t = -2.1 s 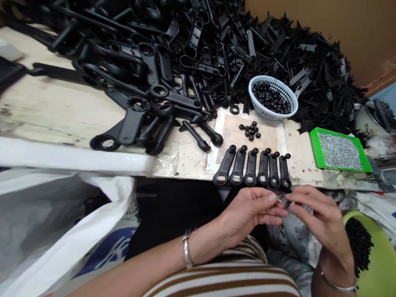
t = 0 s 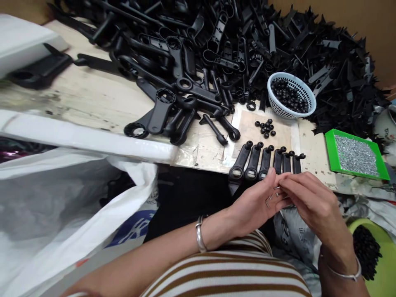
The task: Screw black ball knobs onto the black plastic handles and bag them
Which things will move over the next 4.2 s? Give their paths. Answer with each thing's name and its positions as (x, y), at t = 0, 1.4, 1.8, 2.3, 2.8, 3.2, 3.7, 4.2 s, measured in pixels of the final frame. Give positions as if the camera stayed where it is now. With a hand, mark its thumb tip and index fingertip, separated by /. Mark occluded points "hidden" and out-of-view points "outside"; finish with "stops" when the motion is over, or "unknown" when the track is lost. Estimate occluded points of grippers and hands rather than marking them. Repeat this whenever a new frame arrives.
handful of small silver screws: (273, 196) (267, 192) (264, 195) (264, 192) (261, 188) (260, 189) (259, 195) hidden
left hand: (279, 166)/(299, 179) (268, 162)/(287, 170) (269, 160)/(293, 169) (265, 162)/(284, 168) (258, 158)/(281, 164) (255, 155)/(279, 160) (261, 159)/(282, 164) unknown
right hand: (288, 195)/(275, 186) (297, 176)/(291, 171) (276, 185)/(272, 181) (295, 147)/(294, 149) (291, 150)/(289, 149) (273, 189)/(264, 184) (285, 179)/(277, 176) (281, 148)/(273, 149)

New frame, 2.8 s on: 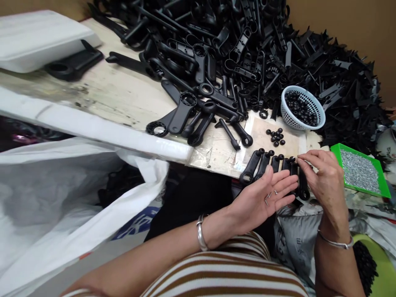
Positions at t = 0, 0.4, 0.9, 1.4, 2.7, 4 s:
handful of small silver screws: (270, 196) (269, 196) (267, 202) hidden (225, 181) (235, 188)
right hand: (300, 161)/(298, 159) (282, 198)/(275, 191) (295, 189)/(288, 185) (292, 158)/(283, 158) (293, 181)/(289, 175) (286, 155)/(282, 156)

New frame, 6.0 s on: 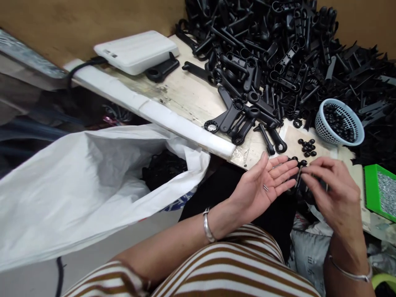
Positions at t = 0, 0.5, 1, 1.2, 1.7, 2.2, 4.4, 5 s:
handful of small silver screws: (266, 189) (260, 187) (255, 184) (253, 183) (253, 184) hidden hidden hidden
left hand: (265, 152)/(287, 158) (265, 152)/(288, 158) (256, 150)/(276, 158) (257, 150)/(275, 157) (257, 151)/(274, 157) (262, 153)/(280, 160) (309, 214)/(334, 210) (320, 217)/(334, 207)
right hand: (303, 176)/(300, 168) (274, 192)/(263, 189) (317, 170)/(317, 166) (308, 163)/(301, 158) (302, 161)/(293, 153) (324, 174)/(313, 158) unknown

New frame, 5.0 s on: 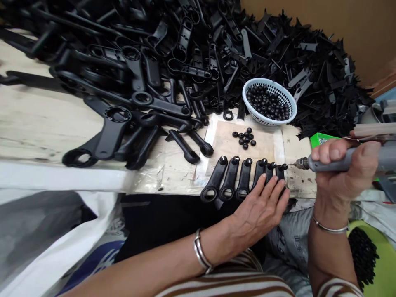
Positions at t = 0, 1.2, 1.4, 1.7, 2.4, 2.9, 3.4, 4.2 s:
grey electric screwdriver: (350, 160) (335, 158) (336, 154) (341, 158) (325, 152) (320, 151) (320, 149) (309, 144)
left hand: (276, 207)/(288, 191) (278, 205)/(287, 190) (278, 205)/(287, 191) (279, 205)/(288, 189) (280, 203)/(288, 189) stops
right hand: (374, 141)/(338, 163) (336, 142)/(332, 153) (321, 145)/(321, 148) (339, 143)/(344, 134) (316, 135)/(325, 130) (307, 132)/(320, 137) (296, 146)/(303, 150) (295, 134)/(302, 154)

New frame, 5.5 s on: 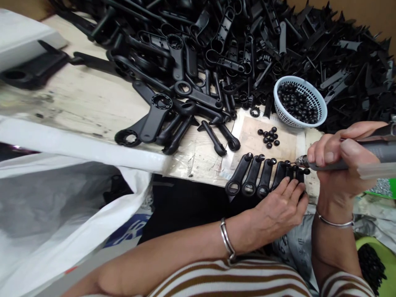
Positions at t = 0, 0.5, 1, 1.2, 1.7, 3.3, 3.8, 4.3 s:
grey electric screwdriver: (350, 156) (351, 152) (378, 157) outside outside (392, 257) (378, 243) (367, 233)
bunch of three black plastic handles with ball knobs: (289, 175) (289, 175) (289, 175) (289, 175) (291, 191) (283, 205) (38, 220) hidden
left hand: (299, 206)/(306, 192) (299, 208)/(306, 193) (297, 204)/(305, 195) (300, 209)/(304, 196) (302, 173)/(305, 164) (310, 129)/(294, 120) (17, 196)/(20, 200) (245, 223)/(256, 207)
right hand: (336, 143)/(353, 141) (325, 148)/(329, 151) (325, 149)/(340, 136) outside outside (319, 223)/(346, 204) unknown

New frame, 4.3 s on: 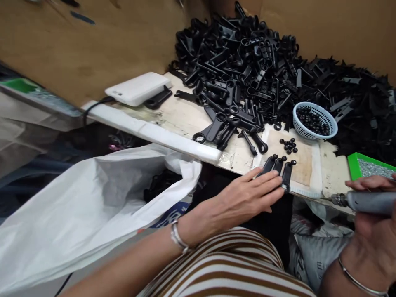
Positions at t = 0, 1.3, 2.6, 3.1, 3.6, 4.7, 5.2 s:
grey electric screwdriver: (369, 201) (334, 146) (322, 139) (316, 138) (313, 136) (309, 129) (306, 129)
left hand: (272, 204)/(281, 192) (281, 187)/(292, 184) (283, 187)/(291, 183) stops
right hand: outside (327, 131)/(323, 150) (310, 129)/(317, 147) (305, 127)/(310, 146) (297, 129)/(310, 134) (293, 126)/(300, 138) (291, 123)/(304, 117)

